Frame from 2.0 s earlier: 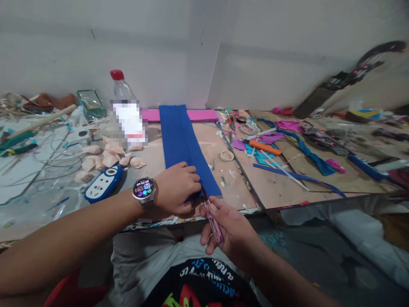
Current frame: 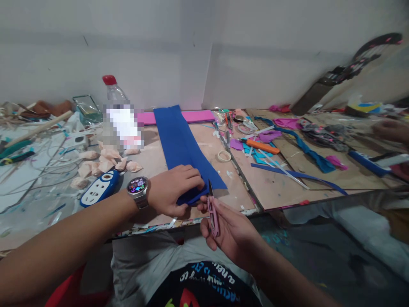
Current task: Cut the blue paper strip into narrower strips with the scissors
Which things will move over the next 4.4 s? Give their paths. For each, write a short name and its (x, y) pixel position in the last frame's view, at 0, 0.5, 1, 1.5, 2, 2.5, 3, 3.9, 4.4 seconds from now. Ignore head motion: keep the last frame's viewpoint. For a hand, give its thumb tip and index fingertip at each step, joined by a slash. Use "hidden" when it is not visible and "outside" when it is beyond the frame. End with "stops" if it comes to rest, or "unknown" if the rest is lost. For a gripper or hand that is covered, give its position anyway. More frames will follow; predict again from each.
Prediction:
pink-handled scissors: (213, 211) (218, 203) (220, 203) (218, 214) (223, 209) (220, 209) (220, 211) (219, 212) (216, 214)
left hand: (189, 207)/(201, 193) (200, 210)/(208, 189) (196, 192)/(208, 181) (192, 196)/(207, 185) (188, 194)/(208, 189) (189, 193)/(208, 190) (188, 193)/(208, 188) (190, 191)/(208, 187) (188, 189)/(206, 186)
right hand: (210, 197)/(202, 199) (212, 190)/(206, 192) (216, 191)/(207, 190) (215, 197)/(203, 200) (221, 197)/(209, 201) (218, 198)/(208, 203) (217, 201)/(207, 206) (216, 200)/(206, 206) (213, 203)/(203, 209)

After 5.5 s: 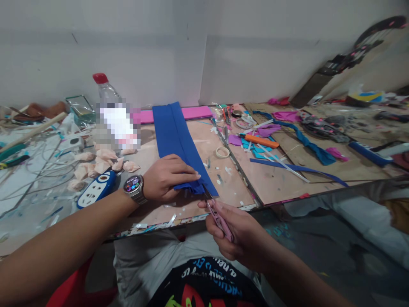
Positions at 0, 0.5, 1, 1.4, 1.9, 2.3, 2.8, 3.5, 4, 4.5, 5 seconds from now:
left hand: (184, 186)/(203, 180) (187, 188)/(204, 181) (186, 187)/(203, 181) (186, 187)/(199, 183) (185, 188)/(200, 184) (185, 189)/(200, 186) (186, 191)/(201, 187) (189, 193)/(203, 189) (189, 191)/(203, 189) (187, 189)/(204, 187) (187, 187)/(205, 183)

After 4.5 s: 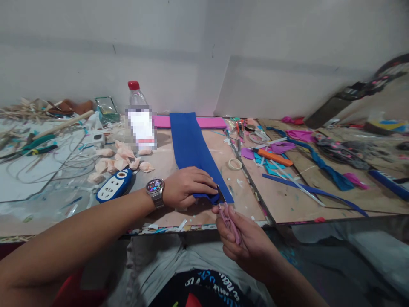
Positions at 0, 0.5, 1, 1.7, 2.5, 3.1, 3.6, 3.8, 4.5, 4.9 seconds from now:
pink-handled scissors: (227, 217) (227, 216) (230, 219) (232, 222) stops
right hand: (226, 203)/(214, 212) (227, 203)/(214, 211) (227, 204)/(214, 209) (231, 205)/(214, 210) (231, 205)/(219, 212) (234, 206)/(221, 213) (233, 207)/(222, 216) (232, 208)/(221, 215) (231, 208)/(222, 217) (230, 211)/(224, 220)

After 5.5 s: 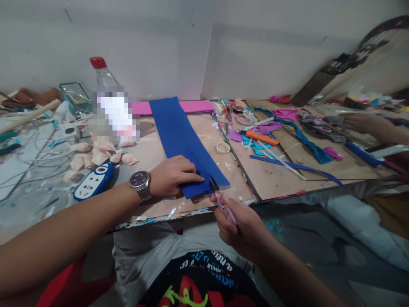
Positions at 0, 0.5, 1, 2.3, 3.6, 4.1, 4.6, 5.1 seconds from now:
left hand: (193, 184)/(204, 180) (195, 187)/(204, 180) (195, 189)/(205, 182) (195, 191)/(205, 183) stops
right hand: (220, 191)/(211, 199) (219, 191)/(207, 198) (217, 188)/(207, 196) (217, 189)/(211, 200) (220, 193)/(212, 201) (220, 193)/(214, 202) (217, 190)/(221, 209) (217, 190)/(219, 210)

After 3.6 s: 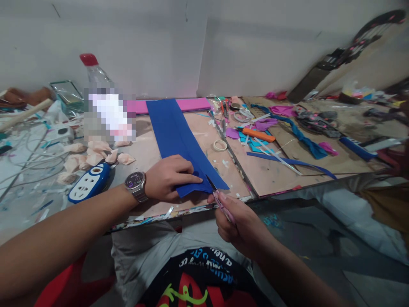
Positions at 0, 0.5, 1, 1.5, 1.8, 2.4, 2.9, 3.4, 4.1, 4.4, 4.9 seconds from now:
blue paper strip: (177, 145) (177, 145) (178, 146) (177, 147) (177, 147) (178, 148) (179, 149) (179, 150) (181, 152) stops
left hand: (192, 189)/(204, 182) (193, 190)/(203, 182) (192, 192)/(204, 185) (193, 192)/(205, 183) (193, 192)/(205, 184) (193, 192)/(205, 185) (194, 196)/(206, 188) (194, 197)/(207, 189) (195, 200)/(209, 192) (195, 200)/(209, 193) (197, 204)/(210, 197)
right hand: (217, 190)/(210, 199) (217, 190)/(212, 200) (214, 187)/(218, 206) (213, 188)/(216, 207) (213, 188)/(225, 215) (211, 188)/(221, 213) (212, 186)/(226, 214) (212, 186)/(223, 212) (211, 184)/(223, 211) (211, 183)/(224, 212) (211, 183)/(219, 208)

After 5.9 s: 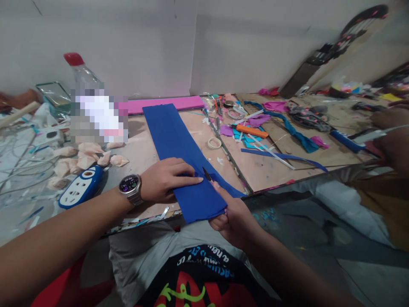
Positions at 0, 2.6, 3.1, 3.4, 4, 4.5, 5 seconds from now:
blue paper strip: (179, 158) (182, 164) (182, 166) (182, 166) (185, 170) (186, 173) (186, 173)
left hand: (189, 191)/(204, 180) (188, 198)/(204, 184) (188, 199)/(207, 185) (188, 198)/(206, 183) (189, 203)/(210, 189) (189, 205)/(209, 195) (187, 193)/(204, 181)
right hand: (210, 178)/(222, 204) (209, 186)/(204, 182) (208, 185)/(206, 182) (211, 184)/(210, 197) (207, 185)/(200, 191) (208, 182)/(201, 182) (212, 181)/(206, 181)

